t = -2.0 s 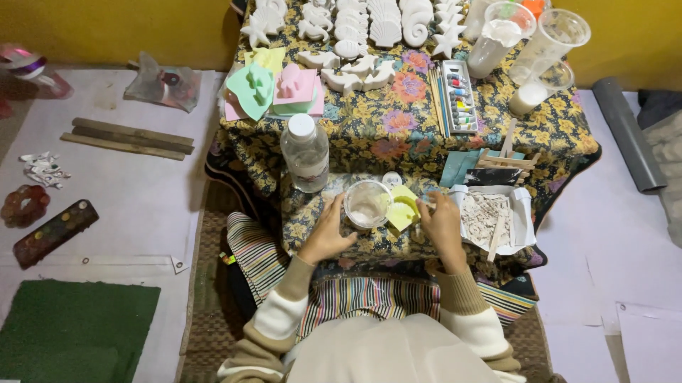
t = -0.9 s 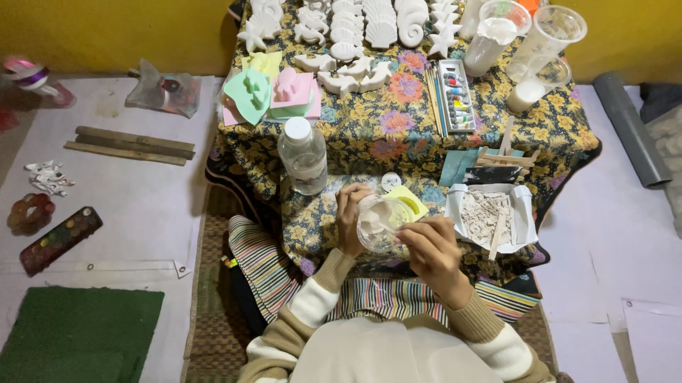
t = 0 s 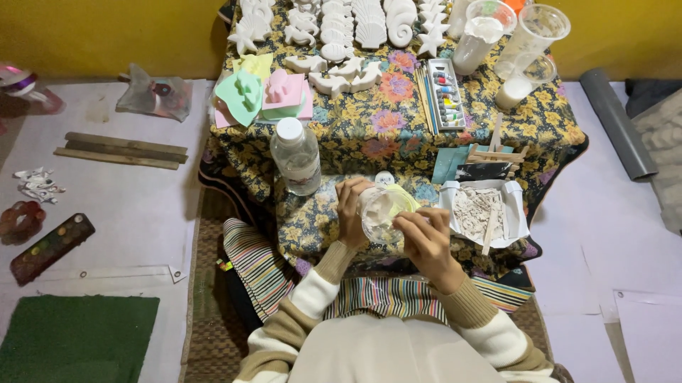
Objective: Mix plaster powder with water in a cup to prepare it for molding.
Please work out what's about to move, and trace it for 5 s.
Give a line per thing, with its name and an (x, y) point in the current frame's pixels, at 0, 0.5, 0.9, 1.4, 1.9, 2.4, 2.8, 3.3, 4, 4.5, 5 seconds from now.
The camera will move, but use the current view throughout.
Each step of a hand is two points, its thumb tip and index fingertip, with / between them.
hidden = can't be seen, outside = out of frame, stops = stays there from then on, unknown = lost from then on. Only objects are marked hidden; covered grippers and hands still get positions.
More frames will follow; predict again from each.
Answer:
clear plastic cup of plaster mix: (383, 212) (382, 209) (376, 215) (378, 219) (380, 216) (382, 215) (385, 210) (376, 207) (380, 190) (379, 190) (377, 186)
small clear plastic spoon: (386, 220) (384, 218) (382, 219) (382, 213) (380, 220) (380, 212) (389, 210) (382, 206) (388, 202) (395, 192) (391, 194)
left hand: (387, 198)/(375, 186) (383, 197)/(372, 186) (394, 226)/(376, 198) (390, 233)/(374, 204) (394, 227)/(374, 203) (394, 215)/(371, 194) (395, 216)/(375, 193) (390, 199)/(370, 184) (362, 182)/(373, 163) (359, 167)/(371, 163) (366, 160)/(369, 161)
right hand: (399, 220)/(395, 225) (393, 215)/(389, 222) (391, 210)/(390, 219) (398, 211)/(388, 217) (389, 222)/(385, 229) (397, 228)/(386, 225) (413, 224)/(399, 221) (402, 219)/(387, 216) (402, 209)/(389, 209) (398, 199)/(399, 195) (394, 200)/(395, 197)

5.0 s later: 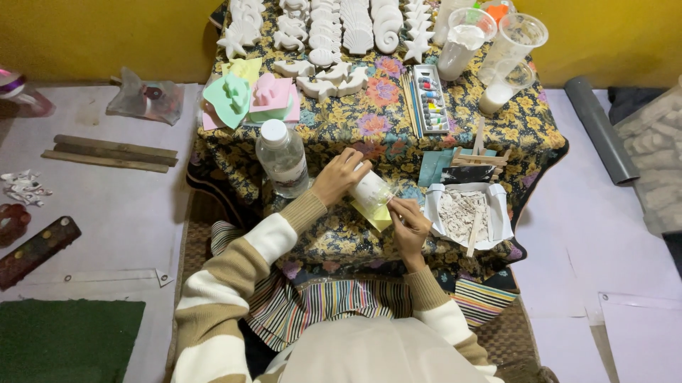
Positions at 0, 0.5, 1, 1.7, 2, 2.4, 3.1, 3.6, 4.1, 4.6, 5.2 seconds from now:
clear plastic cup of plaster mix: (371, 190) (379, 194) (382, 197) stops
small clear plastic spoon: (385, 198) (391, 205) (391, 211) (398, 222) (394, 218) (404, 222) (403, 224) (405, 224) (387, 214) (389, 214) (397, 214)
left hand: (361, 164)/(363, 165) (373, 165)/(375, 166) (384, 165)/(386, 170) (390, 166)/(389, 173) stops
right hand: (388, 204)/(389, 201) (396, 207)/(395, 204) (395, 214)/(394, 214) (406, 235)/(404, 233) (399, 218)/(396, 219) (410, 231)/(409, 230) (410, 235)/(406, 232) (413, 234)/(410, 232) (387, 216)/(389, 218) (392, 218)/(391, 218) (401, 219)/(398, 220)

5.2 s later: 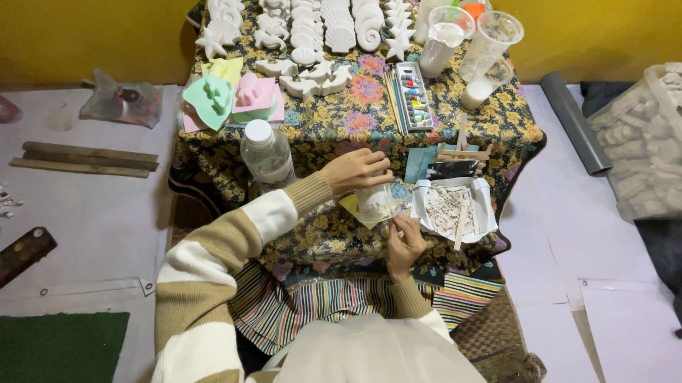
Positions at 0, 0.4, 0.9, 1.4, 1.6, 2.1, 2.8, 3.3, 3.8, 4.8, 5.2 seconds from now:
clear plastic cup of plaster mix: (375, 200) (375, 199) (375, 198) (372, 197) (369, 194) (367, 188) (329, 191) (323, 197) (325, 203) stops
small clear plastic spoon: (389, 213) (392, 213) (397, 224) (399, 223) (396, 221) (396, 221) (392, 214) (399, 189) (389, 180) (389, 198) (388, 200)
yellow square silicone mold with round cavity: (365, 209) (365, 209) (365, 209) (365, 209) (365, 209) (365, 209) (365, 209) (365, 209) (365, 209) (376, 219) (370, 224)
left hand: (383, 166)/(384, 174) (384, 164)/(384, 172) (385, 166)/(384, 172) (384, 164)/(381, 171) (379, 161)/(376, 169) (358, 154)/(359, 160) (346, 211)/(317, 185) (348, 210)/(312, 185) (332, 248)/(324, 234) (359, 230)/(356, 224) (353, 234)/(352, 228)
right hand: (392, 218)/(390, 218) (398, 222)/(394, 221) (409, 236)/(405, 235) (416, 239)/(411, 236) (412, 233)/(405, 232) (424, 236)/(416, 233) (426, 231)/(415, 228) (427, 202)/(428, 197) (396, 186)/(392, 178) (396, 204)/(390, 196) (391, 206)/(388, 199)

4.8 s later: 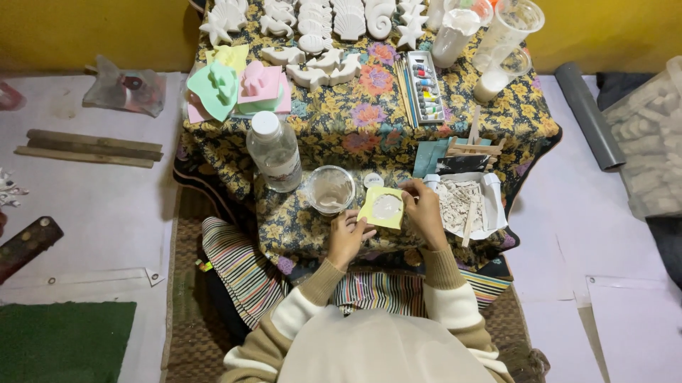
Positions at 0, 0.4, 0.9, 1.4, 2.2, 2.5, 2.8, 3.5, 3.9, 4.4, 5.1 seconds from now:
clear plastic cup of plaster mix: (330, 189) (330, 189) (330, 189) (330, 189) (330, 189) (330, 189) (332, 192) (346, 198) (348, 191) (350, 185) (365, 175)
small clear plastic spoon: (396, 187) (394, 189) (399, 189) (399, 189) (400, 190) (399, 192) (352, 183) (350, 192) (367, 195) (351, 196) (363, 191)
left hand: (365, 219)/(362, 213) (359, 223)/(358, 216) (360, 225)/(355, 218) (358, 224)/(357, 216) (360, 223)/(357, 213) (354, 226)/(349, 216) (350, 214)/(305, 189) (359, 193)/(339, 172) (346, 171)/(326, 159) (331, 148)/(330, 146) (336, 139)/(345, 134)
right hand: (403, 193)/(397, 185) (398, 195)/(395, 188) (398, 197)/(395, 187) (396, 198)/(394, 187) (396, 201)/(394, 190) (396, 201)/(394, 190) (364, 215)/(359, 182) (364, 204)/(355, 202) (391, 210)/(398, 216) (362, 205)/(365, 214) (373, 198)/(377, 208)

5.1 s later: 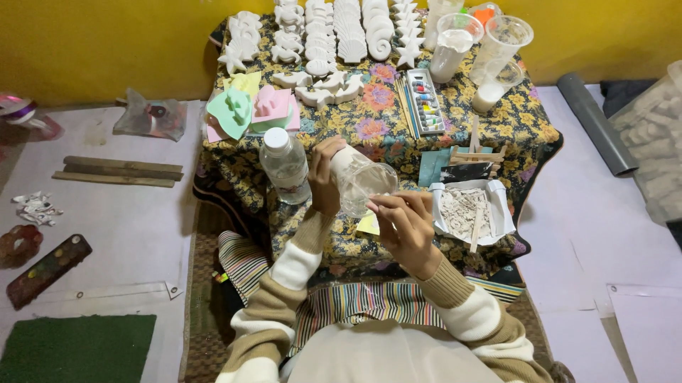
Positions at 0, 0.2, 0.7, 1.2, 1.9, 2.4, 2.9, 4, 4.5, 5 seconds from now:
small clear plastic spoon: (361, 195) (363, 183) (359, 191) (367, 181) (384, 189) (388, 197) (398, 201) (382, 216) (369, 202) (376, 180)
left hand: (337, 150)/(345, 146) (336, 148)/(347, 143) (361, 156)/(346, 144) (360, 156)/(349, 148) (348, 156)/(344, 149) (348, 157)/(345, 149) (355, 157)/(350, 149) (351, 185)/(358, 150) (361, 159)/(357, 148) (374, 159)/(357, 148)
right hand: (371, 201)/(375, 211) (370, 199)/(375, 206) (372, 206)/(381, 221) (380, 194)/(395, 212) (394, 189)/(399, 201) (401, 202)/(405, 213) (409, 218)/(416, 229) (394, 234)/(395, 243) (375, 208)/(383, 223) (389, 190)/(392, 206)

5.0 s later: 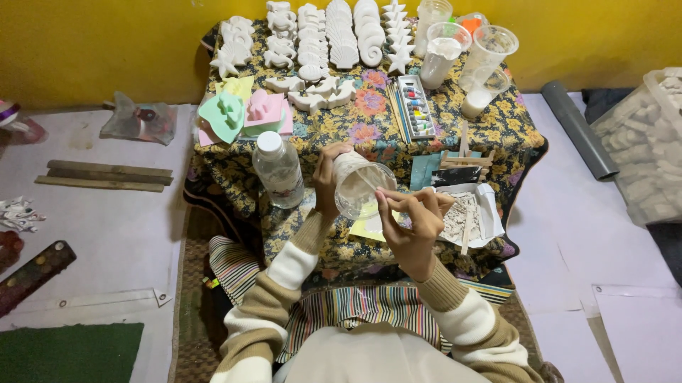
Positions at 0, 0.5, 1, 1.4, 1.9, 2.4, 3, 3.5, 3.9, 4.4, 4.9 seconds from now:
clear plastic cup of plaster mix: (362, 185) (361, 188) (369, 188) (370, 188) (372, 197) (366, 197) (367, 199) (370, 203) (373, 203) stops
small clear plastic spoon: (368, 182) (364, 189) (373, 200) (375, 207) (378, 218) (369, 219) (379, 213) (390, 215) (397, 223) (398, 232) (397, 234)
left hand: (365, 162)/(348, 151) (360, 161)/(347, 151) (358, 167)/(356, 151) (362, 163)/(359, 155) (358, 176)/(365, 169) (349, 173)/(359, 166) (349, 169)/(363, 168) (353, 172)/(365, 173) (352, 171)/(366, 173) (364, 171)/(373, 174) (365, 171)/(379, 178)
right hand: (380, 192)/(384, 207) (375, 195)/(380, 211) (382, 201)/(389, 218) (384, 206)/(390, 218) (388, 223)/(394, 229) (379, 226)/(387, 231) (381, 221)/(380, 218) (384, 211)/(387, 214) (404, 230)/(405, 231) (410, 241)/(410, 248) (408, 239)/(407, 246)

